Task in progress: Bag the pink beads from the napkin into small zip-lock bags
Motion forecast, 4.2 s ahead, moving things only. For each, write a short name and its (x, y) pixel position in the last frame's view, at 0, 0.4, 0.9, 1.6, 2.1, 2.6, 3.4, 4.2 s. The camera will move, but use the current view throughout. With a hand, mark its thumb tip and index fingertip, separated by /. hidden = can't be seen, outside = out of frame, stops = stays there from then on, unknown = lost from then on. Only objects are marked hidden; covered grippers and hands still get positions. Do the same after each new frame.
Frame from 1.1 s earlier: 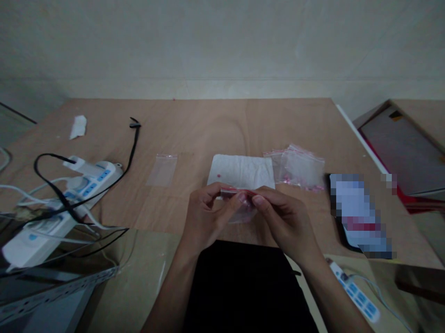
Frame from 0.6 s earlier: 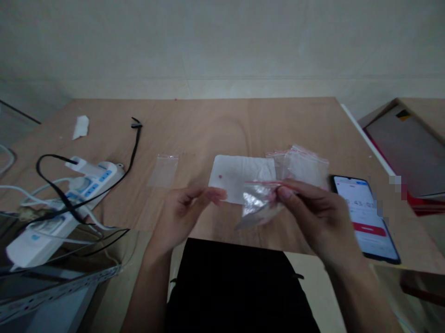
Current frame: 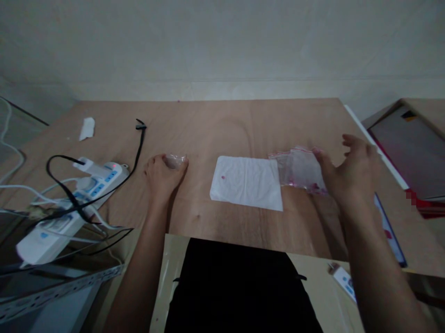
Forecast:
small clear zip-lock bag: (172, 164) (194, 188) (212, 192) (226, 202) (241, 215) (249, 207) (250, 215) (321, 184)
pink bead: (223, 177) (223, 176) (221, 176) (237, 200) (252, 222) hidden hidden hidden
left hand: (186, 160)/(166, 155) (214, 190)/(191, 164) (231, 197)/(208, 168) (243, 204)/(227, 180) (226, 197)/(226, 198) (235, 197)/(235, 197) (246, 200)/(244, 202) (243, 192)/(247, 196)
right hand: (315, 150)/(334, 134) (226, 176)/(219, 176) (226, 175)/(225, 174) (225, 206)/(220, 209) (256, 206)/(251, 204) (269, 202)/(259, 203) (254, 199)/(253, 204) (314, 160)/(316, 158)

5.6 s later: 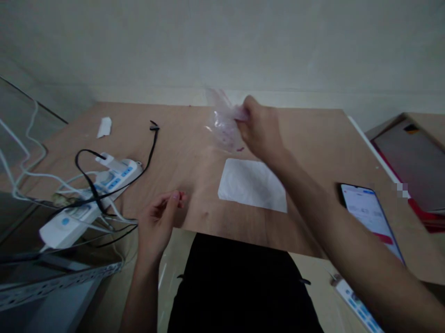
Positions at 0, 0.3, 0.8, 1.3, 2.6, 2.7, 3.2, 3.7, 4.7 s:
stack of small zip-lock bags: (225, 121) (183, 175) (186, 177) (186, 173) stops
small clear zip-lock bag: hidden hidden hidden (183, 194) (278, 192) (278, 192) (284, 200) (298, 186) (264, 189)
left hand: (179, 192)/(184, 197) (163, 197)/(154, 191) (172, 193)/(175, 186) (180, 188)/(177, 184) (253, 192)/(255, 197) (252, 192)/(253, 199) (255, 192)/(253, 207) (242, 190)/(240, 177) unknown
right hand: (240, 119)/(237, 115) (185, 187)/(183, 188) (188, 202)/(191, 187) (183, 191)/(183, 181) (279, 186)/(274, 191) (277, 189)/(274, 189) (268, 229)/(259, 181) (272, 201)/(273, 179) (254, 190)/(261, 189)

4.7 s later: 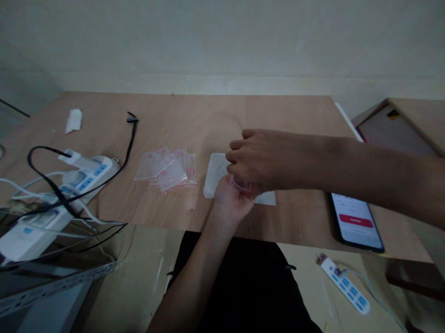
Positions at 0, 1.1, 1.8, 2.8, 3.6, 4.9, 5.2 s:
small clear zip-lock bag: (241, 183) (286, 155) (300, 161) stops
small clear zip-lock bag: hidden hidden (169, 173) (239, 187) (246, 193) hidden (264, 187)
right hand: (240, 183)/(246, 182) (279, 154)/(293, 143) (277, 152)/(291, 142) (234, 177)/(224, 170) (242, 188)/(228, 183) unknown

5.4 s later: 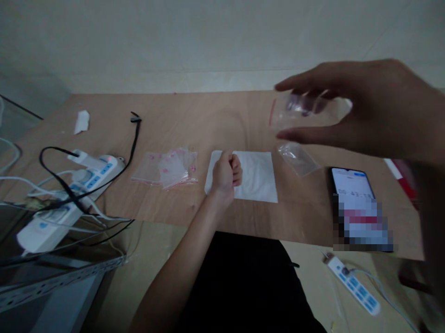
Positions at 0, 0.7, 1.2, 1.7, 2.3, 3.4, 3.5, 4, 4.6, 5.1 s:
small clear zip-lock bag: hidden hidden (174, 170) (170, 170) (207, 190) (233, 220) (240, 224) (240, 197) (247, 184) (292, 159)
left hand: (233, 152)/(233, 168) (251, 159)/(247, 167) (183, 181)/(179, 176) (175, 185)/(178, 185) (207, 193)/(206, 196) (228, 210)/(225, 230) (232, 211)/(231, 230) (217, 177)/(234, 179) (241, 173)/(242, 181) (245, 163)/(242, 168)
right hand: (276, 142)/(276, 100) (281, 157)/(298, 145) (287, 153)/(303, 141) (291, 153)/(296, 144) (214, 202)/(199, 194) (241, 230)/(233, 187) (234, 258)/(232, 190) (232, 213)/(222, 190) (242, 175)/(242, 153) (280, 160)/(300, 146)

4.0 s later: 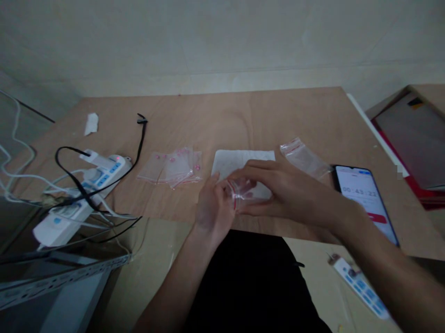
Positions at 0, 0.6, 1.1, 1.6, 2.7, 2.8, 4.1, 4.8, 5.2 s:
small clear zip-lock bag: (245, 190) (253, 172) (295, 155) stops
small clear zip-lock bag: hidden hidden hidden hidden (170, 167) (166, 167) (228, 194) (232, 192) (235, 199)
left hand: (222, 174)/(238, 176) (244, 171)/(246, 177) (248, 161)/(246, 166) (224, 162)/(223, 163) (174, 180)/(176, 178) (165, 175)/(168, 173) (244, 194)/(236, 197) (231, 184)/(229, 206) (236, 193)/(231, 210)
right hand: (237, 208)/(227, 186) (246, 171)/(246, 151) (283, 158)/(303, 144) (289, 156)/(309, 144) (291, 156)/(305, 142) (295, 155)/(309, 140) (242, 201)/(227, 193) (234, 200)/(227, 199) (237, 197)/(227, 200)

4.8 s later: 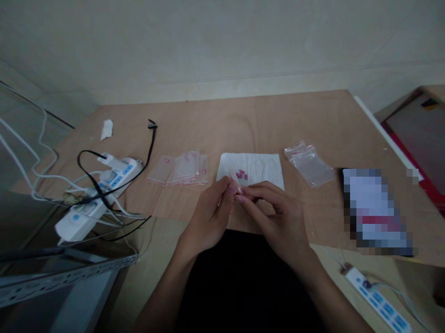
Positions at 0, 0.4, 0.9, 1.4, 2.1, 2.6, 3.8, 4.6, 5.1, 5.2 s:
small clear zip-lock bag: (237, 192) (241, 199) (240, 197) (248, 208) (245, 185) (252, 175) (306, 159) (317, 173) stops
small clear zip-lock bag: (161, 169) (161, 169) (161, 169) (161, 169) (161, 169) (161, 169) (160, 168) (141, 182) (240, 175) (245, 179)
left hand: (236, 184)/(234, 206) (241, 193)/(237, 210) (240, 195)/(232, 211) (241, 199)/(230, 218) (239, 172)/(246, 170) (246, 171)/(245, 177) (185, 166)/(184, 162) (130, 172)/(139, 170) (245, 174)/(239, 170) (246, 175)/(241, 172)
right hand: (240, 200)/(233, 198) (242, 197)/(233, 200) (242, 199)/(238, 209) (244, 218)/(243, 176) (246, 187)/(241, 189) (242, 154)/(249, 155) (296, 164)/(312, 145) (304, 161)/(307, 145) (240, 178)/(233, 168) (244, 179)/(236, 170)

